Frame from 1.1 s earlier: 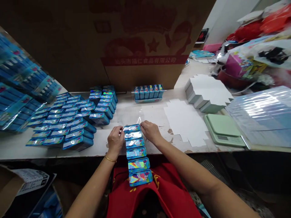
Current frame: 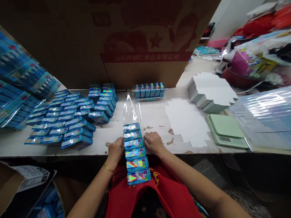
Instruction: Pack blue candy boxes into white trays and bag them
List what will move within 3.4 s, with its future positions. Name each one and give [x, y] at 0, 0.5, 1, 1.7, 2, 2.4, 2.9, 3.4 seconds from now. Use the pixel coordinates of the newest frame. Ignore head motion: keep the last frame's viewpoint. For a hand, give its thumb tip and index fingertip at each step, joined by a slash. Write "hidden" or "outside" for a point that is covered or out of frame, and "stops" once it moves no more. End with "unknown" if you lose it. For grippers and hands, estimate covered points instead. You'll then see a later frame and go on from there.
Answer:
tray filled with blue candy boxes: [135, 153] [135, 153] [135, 153] [135, 156] [134, 153] [134, 153] [136, 155] [131, 134]
clear plastic bag: [132, 113] [131, 115] [130, 115] [129, 118] [130, 129] [130, 134] [134, 149] [131, 134]
left hand: [123, 142]/[123, 145] [122, 138]/[120, 143] [123, 136]/[122, 133] [121, 146]/[120, 150] [122, 160]/[121, 163] [123, 162]/[122, 164] [125, 179]/[124, 184] [122, 149]/[122, 153]
right hand: [146, 139]/[146, 142] [144, 134]/[145, 137] [142, 134]/[141, 130] [144, 139]/[144, 142] [149, 149]/[148, 151] [147, 152]/[148, 156] [152, 172]/[156, 175] [144, 145]/[146, 149]

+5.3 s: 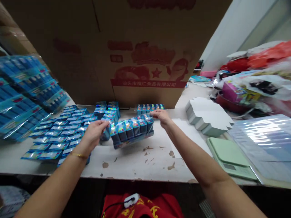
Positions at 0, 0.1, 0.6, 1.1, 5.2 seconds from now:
tray filled with blue candy boxes: [132, 130] [142, 113] [152, 99] [154, 104] [154, 104]
clear plastic bag: [132, 129] [142, 112] [152, 99] [153, 103] [153, 103]
left hand: [111, 122]/[109, 126] [124, 102]/[122, 105] [137, 89]/[136, 91] [134, 134]/[132, 134] unknown
right hand: [149, 113]/[152, 114] [162, 101]/[165, 103] [180, 95]/[179, 97] [189, 178]/[184, 151] unknown

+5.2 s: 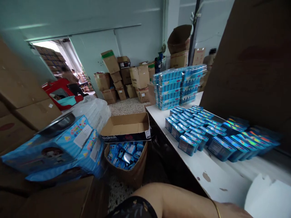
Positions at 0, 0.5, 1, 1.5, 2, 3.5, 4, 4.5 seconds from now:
white and blue foldable cardboard tray: hidden hidden [270, 199] [276, 203] [274, 203] outside outside outside

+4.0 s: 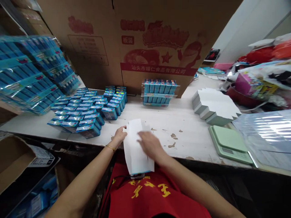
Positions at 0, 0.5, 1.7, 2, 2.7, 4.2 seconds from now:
white and blue foldable cardboard tray: [138, 148] [138, 151] [138, 154] [140, 158] [140, 156] [140, 145]
right hand: [139, 141]/[139, 136] [144, 131]/[139, 132] [140, 131]/[140, 126] [140, 131]/[139, 123] [142, 133]/[141, 125] [140, 127]/[139, 129]

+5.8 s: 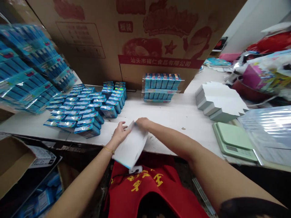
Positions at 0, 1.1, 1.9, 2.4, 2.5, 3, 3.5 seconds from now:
white and blue foldable cardboard tray: [132, 145] [137, 130] [137, 136] [136, 140] [137, 138] [139, 131] [142, 133]
left hand: [130, 130]/[127, 123] [136, 141]/[133, 141] [132, 131]/[133, 129] [129, 132]/[130, 133] [128, 134]/[128, 132] [132, 135]/[131, 129] [110, 123]/[103, 115]
right hand: [144, 128]/[141, 126] [144, 139]/[147, 138] [145, 133]/[142, 129] [144, 129]/[142, 129] [150, 126]/[149, 119] [145, 129]/[143, 118] [140, 114]/[138, 115]

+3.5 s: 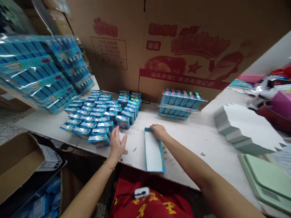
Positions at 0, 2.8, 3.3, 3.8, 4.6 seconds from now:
white and blue foldable cardboard tray: [154, 151] [155, 159] [155, 159] [155, 159] [159, 161]
bunch of four blue candy boxes: [128, 115] [143, 120] [160, 137] [159, 137] [156, 138]
left hand: [125, 136]/[119, 127] [131, 112]/[136, 110] unknown
right hand: [154, 129]/[151, 130] [152, 112]/[148, 109] [168, 129]/[161, 127] [168, 127]/[168, 119] [157, 134]/[154, 125]

